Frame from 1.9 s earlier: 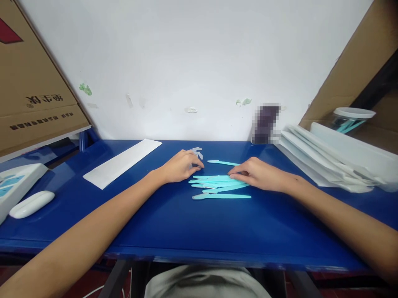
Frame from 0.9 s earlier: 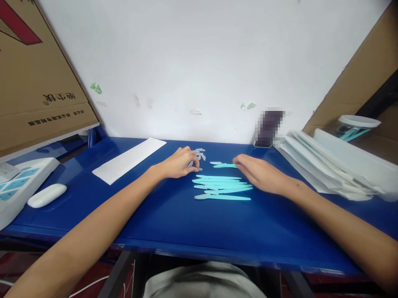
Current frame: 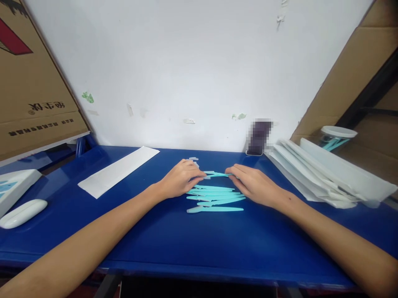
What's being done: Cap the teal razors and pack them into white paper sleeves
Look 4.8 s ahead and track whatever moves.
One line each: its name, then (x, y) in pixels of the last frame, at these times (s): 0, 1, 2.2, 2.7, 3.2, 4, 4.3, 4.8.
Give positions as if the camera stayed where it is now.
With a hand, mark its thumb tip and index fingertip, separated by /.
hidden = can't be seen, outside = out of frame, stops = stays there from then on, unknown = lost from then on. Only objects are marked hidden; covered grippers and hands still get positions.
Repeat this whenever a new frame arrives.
teal razor: (219, 175) (215, 179) (211, 178) stops
clear razor cap: (206, 176) (206, 179) (198, 177) (198, 177) (198, 177) (198, 177) hidden hidden
clear razor cap: hidden hidden (183, 174) (190, 182) (193, 182) (197, 184) (199, 181) (198, 179)
left hand: (203, 179)/(205, 178) (207, 179)/(210, 178) (179, 174)/(187, 177) (190, 184)/(185, 184) (192, 183)/(190, 185) (197, 185)/(195, 187) (198, 179)/(198, 179) (189, 174)/(194, 174)
right hand: (232, 177)/(226, 177) (225, 182)/(218, 180) (228, 188)/(229, 193) (232, 181)/(235, 186) (233, 184)/(235, 187) (225, 183)/(228, 189) (228, 181)/(229, 185) (222, 192)/(222, 196)

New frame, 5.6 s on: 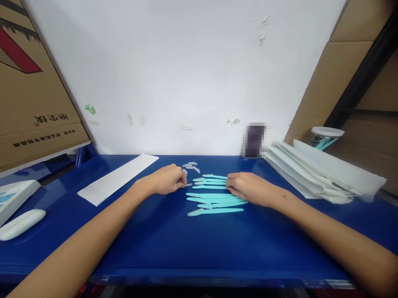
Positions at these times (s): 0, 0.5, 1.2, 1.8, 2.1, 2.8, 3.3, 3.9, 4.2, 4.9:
clear razor cap: (188, 185) (192, 187) (194, 187) (195, 187) (195, 187) (195, 187) (197, 187) (198, 186) (198, 186) hidden
clear razor cap: hidden hidden hidden hidden hidden hidden hidden (185, 172) (184, 177) (194, 189)
left hand: (182, 185)/(184, 189) (187, 187)/(187, 190) (188, 186)/(190, 191) (189, 187)/(191, 191) (189, 187)/(191, 191) (190, 187)/(192, 192) (193, 187)/(194, 192) (182, 175)/(189, 172) (180, 179)/(185, 181) (192, 193)/(188, 194)
right hand: (230, 188)/(234, 195) (235, 185)/(237, 192) (235, 179)/(234, 183) (233, 179)/(231, 182) (236, 178)/(232, 181) (235, 178)/(230, 181) (230, 183)/(227, 187) (229, 185)/(230, 187) (225, 198)/(228, 199) (228, 183)/(230, 188)

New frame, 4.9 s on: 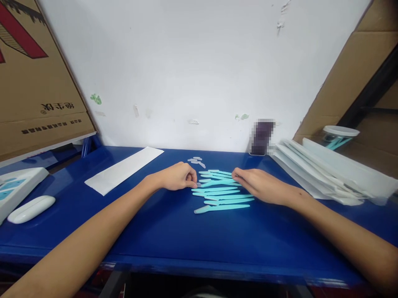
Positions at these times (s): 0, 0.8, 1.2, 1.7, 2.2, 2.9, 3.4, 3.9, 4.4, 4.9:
clear razor cap: hidden hidden hidden hidden (191, 176) (186, 186) (189, 187) (193, 185) (194, 185) (201, 185)
left hand: (198, 187)/(193, 188) (196, 184)/(193, 188) (202, 183)/(199, 185) (197, 170)/(205, 165) (187, 176)/(189, 178) (183, 189)/(182, 189) (184, 188)/(186, 189) (189, 188)/(190, 188) (190, 188)/(190, 189) (202, 176)/(202, 174)
right hand: (235, 179)/(237, 184) (233, 182)/(238, 190) (226, 184)/(229, 190) (229, 188)/(224, 188) (232, 189)/(233, 193) (230, 190)/(229, 190) (231, 188)/(236, 192) (235, 184)/(240, 188) (235, 184)/(239, 189) (234, 183)/(236, 186)

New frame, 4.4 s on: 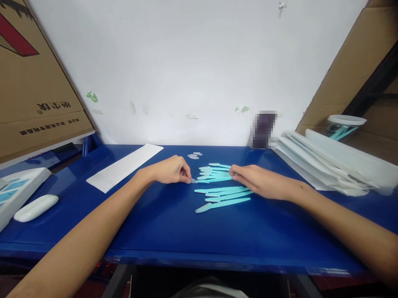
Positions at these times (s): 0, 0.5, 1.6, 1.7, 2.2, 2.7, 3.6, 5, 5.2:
teal razor: (219, 190) (219, 190) (221, 185) (221, 186) (220, 177) (216, 186) stops
teal razor: hidden hidden hidden hidden (229, 194) (229, 194) (229, 194) (224, 158) (225, 159)
clear razor cap: hidden hidden (189, 189) (190, 189) (194, 187) (195, 187) (201, 184) stops
left hand: (190, 183)/(190, 184) (201, 171)/(202, 169) (190, 190)/(187, 192) (190, 190)/(189, 191) (192, 190)/(190, 189) (193, 190)/(191, 189) (192, 167)/(197, 158) (203, 160)/(201, 159) (203, 161)/(202, 160)
right hand: (235, 178)/(239, 182) (234, 177)/(236, 179) (234, 188)/(236, 191) (235, 188)/(235, 190) (234, 180)/(239, 184) (235, 186)/(238, 190) (234, 185)/(237, 186) (237, 165)/(239, 169) (235, 167)/(236, 171)

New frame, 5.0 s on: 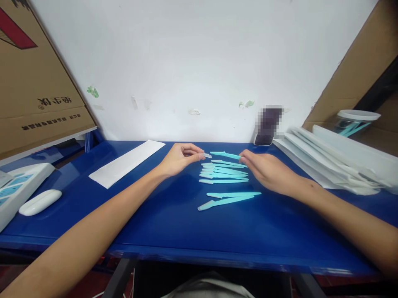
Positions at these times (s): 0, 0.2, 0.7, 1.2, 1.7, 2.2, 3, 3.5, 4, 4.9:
bunch of teal razors: hidden hidden hidden hidden hidden (222, 173) (222, 173) (222, 173) (224, 174) (228, 185)
teal razor: (228, 155) (229, 155) (225, 159) (220, 165) hidden hidden hidden hidden hidden hidden
teal razor: (233, 195) (233, 195) (233, 195) (233, 195) (230, 195) (227, 168) (223, 160) (223, 164) hidden hidden
clear razor cap: (207, 156) (209, 156) (207, 156) (206, 164) hidden hidden hidden hidden hidden hidden
clear razor cap: hidden hidden hidden hidden (192, 161) (198, 161) (206, 159) hidden hidden hidden
left hand: (205, 156)/(203, 155) (206, 157)/(204, 156) (206, 156)/(205, 156) (200, 157)/(205, 149) (189, 161)/(194, 162) (195, 165)/(196, 165) (203, 156)/(210, 159) (214, 166)/(217, 161) (217, 209)/(224, 164) (217, 186)/(218, 185)
right hand: (241, 162)/(243, 166) (239, 163)/(240, 168) (238, 163)/(235, 166) (234, 170)/(234, 174) (240, 194)/(238, 197) (236, 178)/(240, 182) (240, 163)/(233, 160) (234, 171)/(229, 170) (230, 174)/(228, 164) (234, 191)/(235, 189)

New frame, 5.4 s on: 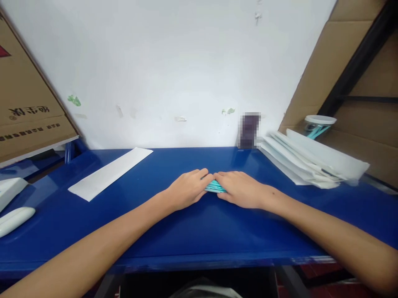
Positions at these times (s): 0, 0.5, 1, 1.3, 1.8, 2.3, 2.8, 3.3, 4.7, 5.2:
white paper sleeve: (111, 173) (111, 173) (124, 168) (151, 161) (147, 143) (162, 158) (158, 147) (161, 144) (295, 93) (313, 145)
bunch of teal razors: (215, 186) (216, 172) (243, 149) (243, 154) (236, 152) (206, 182) (203, 160) (191, 134) hidden hidden
left hand: (207, 187)/(211, 183) (171, 154)/(169, 149) (154, 160)/(147, 150) (172, 163)/(167, 142) (143, 123)/(155, 127) (140, 139)/(154, 140) (150, 137)/(148, 139) (154, 144)/(168, 144) unknown
right hand: (219, 193)/(217, 187) (230, 178)/(212, 168) (223, 152)/(233, 160) (226, 149)/(234, 162) (223, 156)/(233, 164) (208, 184)/(214, 186) (205, 169)/(213, 169) (197, 140)/(187, 137) (320, 28)/(371, 9) (304, 139)/(302, 139)

